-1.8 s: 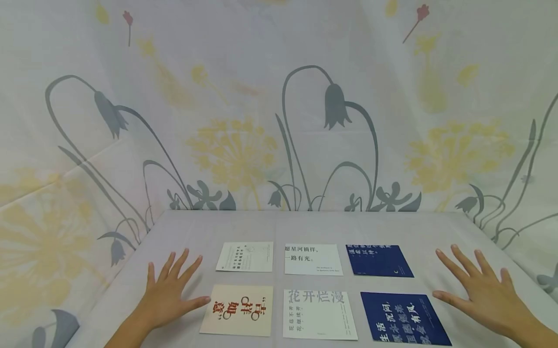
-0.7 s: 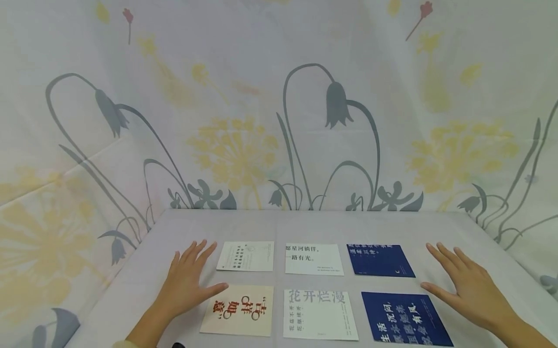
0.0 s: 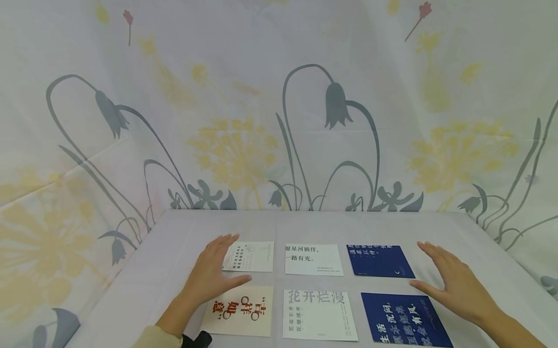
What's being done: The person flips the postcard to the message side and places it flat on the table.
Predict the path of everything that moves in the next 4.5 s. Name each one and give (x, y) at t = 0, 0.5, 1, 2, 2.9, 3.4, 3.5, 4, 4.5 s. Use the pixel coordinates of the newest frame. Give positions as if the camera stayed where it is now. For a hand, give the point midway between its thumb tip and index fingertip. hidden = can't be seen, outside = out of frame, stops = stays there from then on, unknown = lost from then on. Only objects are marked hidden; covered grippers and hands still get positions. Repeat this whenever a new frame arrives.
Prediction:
left hand: (248, 254) (264, 251) (281, 247) (317, 245) (348, 245) (361, 250) (363, 252) (363, 259) (362, 262)
right hand: (415, 260) (410, 257) (405, 255) (397, 250) (391, 249) (390, 250) (389, 251) (391, 258) (393, 266)

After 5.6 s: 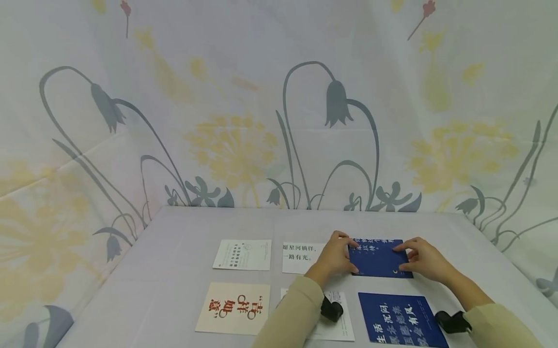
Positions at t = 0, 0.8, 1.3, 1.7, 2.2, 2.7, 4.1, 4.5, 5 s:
navy postcard with white text and crescent moon: (380, 258) (383, 249) (383, 243) (384, 241) (383, 239) (381, 237) (385, 241) stops
left hand: (360, 257) (362, 248) (360, 241) (358, 237) (357, 236) (354, 236) (355, 240) stops
right hand: (397, 259) (404, 246) (410, 239) (412, 235) (412, 235) (416, 234) (417, 238) stops

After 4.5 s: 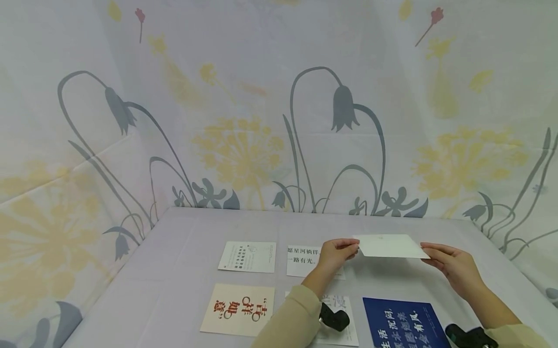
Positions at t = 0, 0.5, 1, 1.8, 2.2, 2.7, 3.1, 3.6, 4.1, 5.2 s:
navy postcard with white text and crescent moon: (391, 246) (389, 247) (388, 248) (388, 258) (387, 262) (386, 265) stops
left hand: (360, 244) (361, 244) (358, 244) (360, 254) (359, 258) (359, 261) stops
right hand: (423, 244) (421, 245) (416, 248) (420, 258) (418, 263) (415, 266) (415, 268) (415, 268) (415, 267) (420, 265)

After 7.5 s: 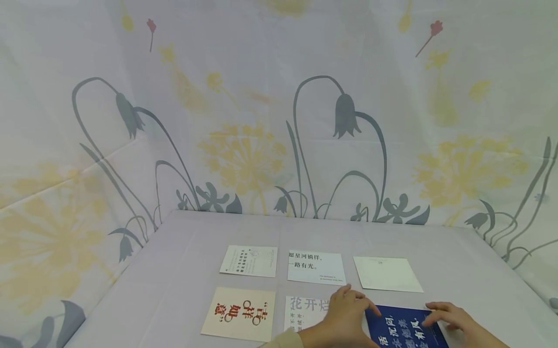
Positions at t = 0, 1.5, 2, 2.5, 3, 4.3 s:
navy postcard with large white text columns: (408, 331) (408, 323) (408, 312) (409, 304) (413, 299) (414, 303)
left hand: (383, 330) (383, 321) (381, 308) (377, 295) (377, 292) (377, 299)
right hand: (427, 334) (432, 326) (439, 309) (440, 305) (447, 300) (447, 302)

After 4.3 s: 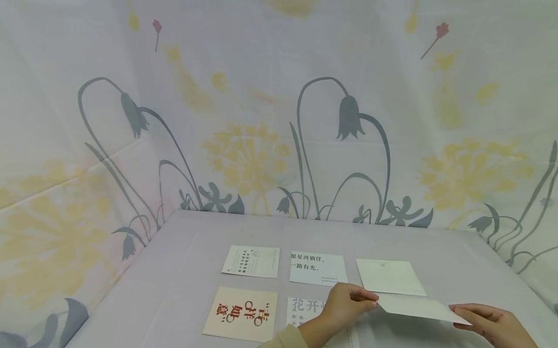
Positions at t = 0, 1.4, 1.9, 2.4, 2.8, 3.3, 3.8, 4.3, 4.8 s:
navy postcard with large white text columns: (417, 306) (412, 320) (410, 326) (409, 329) (410, 331) stops
left hand: (379, 301) (376, 305) (379, 315) (379, 318) (379, 317) (374, 305) (356, 294) (344, 289) (331, 283)
right hand: (450, 305) (445, 315) unknown

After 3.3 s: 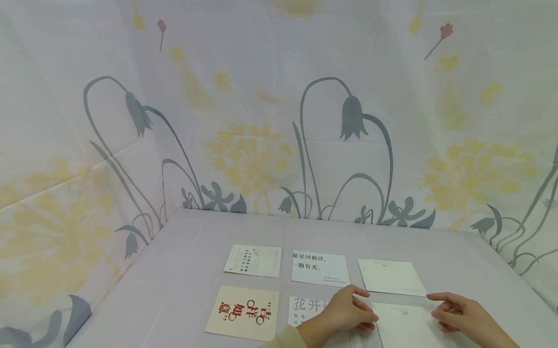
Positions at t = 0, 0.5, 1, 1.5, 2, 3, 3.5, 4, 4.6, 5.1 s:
left hand: (376, 305) (358, 294) (345, 288) (333, 283) (324, 275) (306, 265) (300, 261) (299, 259) (300, 264) (299, 267)
right hand: (430, 303) (414, 293) (400, 286) (387, 278) (375, 272) (355, 265) (351, 261) (343, 260) (338, 270) (338, 273)

